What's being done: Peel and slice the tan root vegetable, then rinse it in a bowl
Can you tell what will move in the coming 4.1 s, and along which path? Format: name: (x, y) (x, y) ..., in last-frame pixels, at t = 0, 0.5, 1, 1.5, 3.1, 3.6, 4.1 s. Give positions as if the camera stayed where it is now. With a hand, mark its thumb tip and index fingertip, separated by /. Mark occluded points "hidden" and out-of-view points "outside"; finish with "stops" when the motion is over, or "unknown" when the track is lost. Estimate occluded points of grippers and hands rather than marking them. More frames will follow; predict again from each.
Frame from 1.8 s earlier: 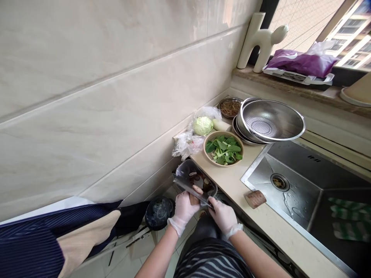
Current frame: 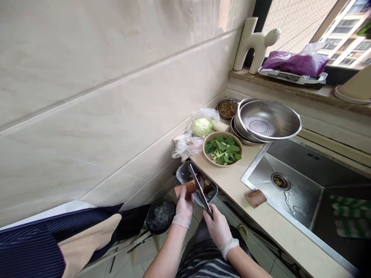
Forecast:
long tan root vegetable piece: (185, 189) (185, 189) (186, 184) (186, 182) (190, 185) (190, 185) (183, 189)
black-handled steel cleaver: (200, 189) (196, 185) (195, 181) (200, 181) (189, 195) (189, 196) hidden
left hand: (186, 188)/(185, 188) (185, 187)/(186, 186) (185, 183)/(186, 182) (182, 182)/(185, 181) (184, 187)/(189, 183) (184, 186)/(188, 183) (178, 187)/(182, 187)
right hand: (206, 210)/(204, 208) (203, 204)/(201, 204) (202, 198)/(202, 198) (207, 198)/(206, 199) (210, 216)/(207, 212) (210, 216)/(208, 212) unknown

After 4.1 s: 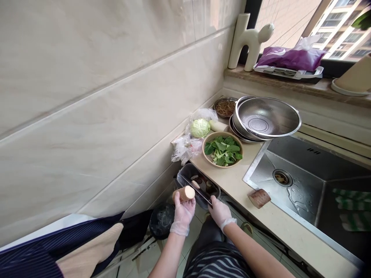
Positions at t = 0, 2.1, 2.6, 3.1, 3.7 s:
black-handled steel cleaver: hidden (191, 200) (191, 199) (194, 196) (200, 190)
left hand: (179, 192)/(183, 191) (192, 197)/(192, 192) unknown

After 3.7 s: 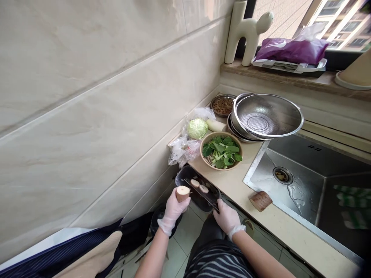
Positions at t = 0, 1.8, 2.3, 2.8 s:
long tan root vegetable piece: (183, 194) (204, 207) (249, 232) (319, 271)
black-handled steel cleaver: (201, 193) outside outside outside
left hand: (191, 197)/(185, 191) (207, 209)/(210, 196) unknown
right hand: (217, 209)/(217, 206) outside outside outside

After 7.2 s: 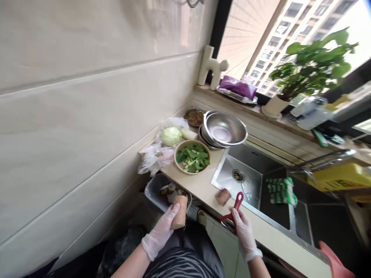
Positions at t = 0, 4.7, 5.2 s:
short tan root vegetable piece: (223, 197) (219, 197) (273, 189)
red vegetable peeler: (234, 211) (271, 206) (271, 206)
left hand: (179, 204)/(182, 201) (233, 198)/(229, 193) (286, 170)/(282, 174)

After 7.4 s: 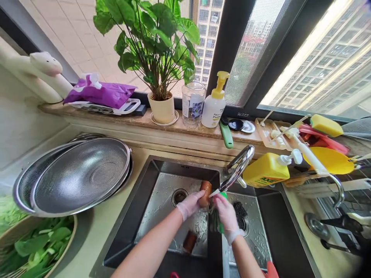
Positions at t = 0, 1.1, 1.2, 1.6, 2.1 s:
long tan root vegetable piece: (205, 194) (143, 226) (144, 228) outside outside
red vegetable peeler: (174, 275) outside (183, 260) outside outside
left hand: (206, 192)/(209, 194) (146, 220)/(149, 221) (138, 224)/(145, 224) outside outside
right hand: (218, 196)/(215, 191) outside (183, 260)/(188, 262) (135, 273)/(144, 260) outside

